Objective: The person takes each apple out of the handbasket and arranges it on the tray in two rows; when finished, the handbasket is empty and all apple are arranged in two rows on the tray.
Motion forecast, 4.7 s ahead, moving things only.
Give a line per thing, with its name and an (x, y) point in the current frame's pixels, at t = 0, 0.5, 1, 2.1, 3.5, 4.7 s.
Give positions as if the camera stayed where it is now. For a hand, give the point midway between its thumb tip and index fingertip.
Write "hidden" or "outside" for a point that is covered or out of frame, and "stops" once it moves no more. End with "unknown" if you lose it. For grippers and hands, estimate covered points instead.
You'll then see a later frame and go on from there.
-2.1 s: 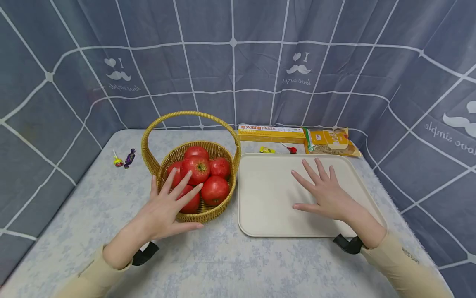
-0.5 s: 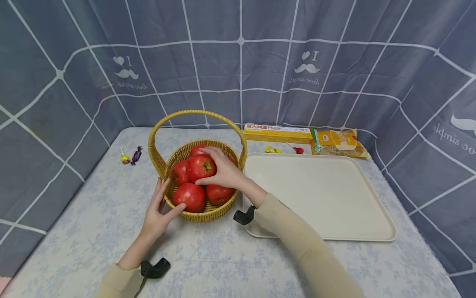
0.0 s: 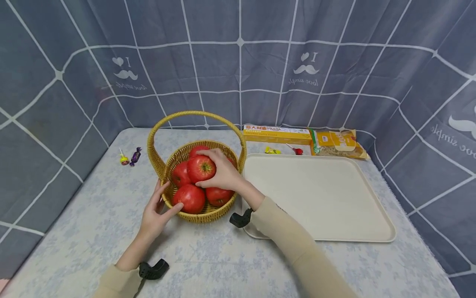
red apple: (202, 169) (229, 168) (272, 149) (256, 161) stops
right hand: (193, 168) (224, 166) (267, 145) (254, 157) (212, 181) (208, 193)

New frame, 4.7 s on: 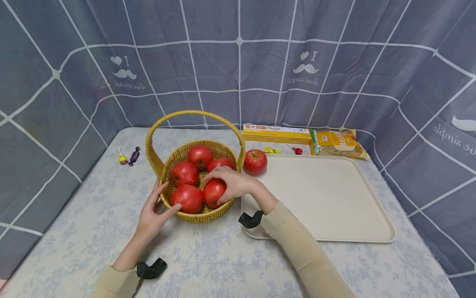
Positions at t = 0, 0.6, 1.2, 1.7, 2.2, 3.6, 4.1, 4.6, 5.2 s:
red apple: (216, 192) (219, 187) (280, 162) (299, 156) (299, 160) stops
red apple: (187, 199) (187, 199) (187, 199) (187, 199) (187, 199) (187, 199) (187, 199) (198, 198) (199, 195)
right hand: (207, 192) (212, 184) (277, 151) (302, 144) (304, 149) (244, 153) (195, 186) (186, 196) (192, 196)

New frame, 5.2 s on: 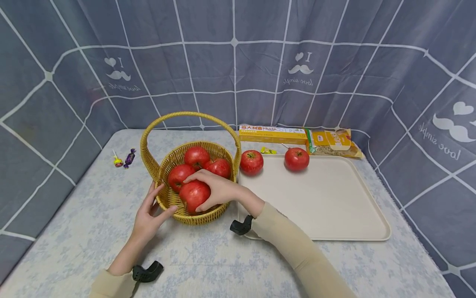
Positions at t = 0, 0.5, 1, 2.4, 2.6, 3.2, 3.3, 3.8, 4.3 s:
red apple: (195, 196) (227, 181) (305, 148) (338, 159) stops
right hand: (188, 197) (223, 179) (303, 145) (344, 156) (345, 156) (318, 130) (305, 132) (226, 163) (203, 160)

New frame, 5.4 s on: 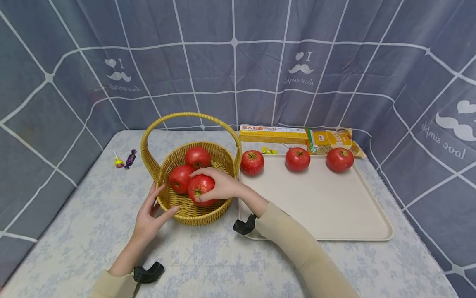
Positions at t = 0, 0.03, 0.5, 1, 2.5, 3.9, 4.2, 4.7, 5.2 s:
red apple: (202, 190) (202, 189) (234, 187) (254, 199) (255, 207) stops
red apple: (181, 179) (181, 179) (181, 179) (181, 179) (181, 179) (182, 182) (182, 184) (185, 170) (246, 158)
right hand: (192, 189) (192, 188) (224, 182) (246, 195) (206, 158) (172, 175) (173, 177) (179, 160) (248, 145)

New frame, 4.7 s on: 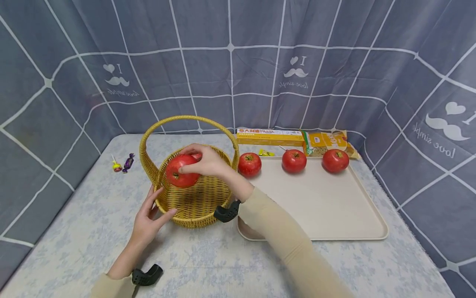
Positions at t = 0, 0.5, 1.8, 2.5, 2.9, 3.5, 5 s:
red apple: (183, 171) (243, 158) (305, 203) (306, 210) stops
right hand: (177, 162) (245, 147) (307, 191) (308, 183) (275, 149) (191, 144) (185, 162)

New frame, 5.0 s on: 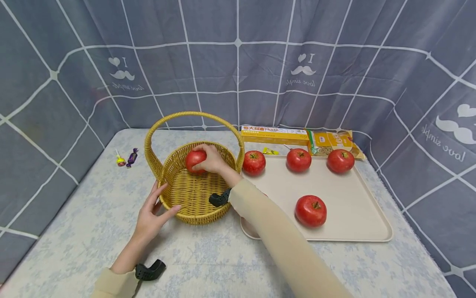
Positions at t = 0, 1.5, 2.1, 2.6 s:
red apple: (196, 161) (296, 160) (362, 185) (365, 205)
right hand: (190, 159) (292, 150) (363, 176) (363, 193)

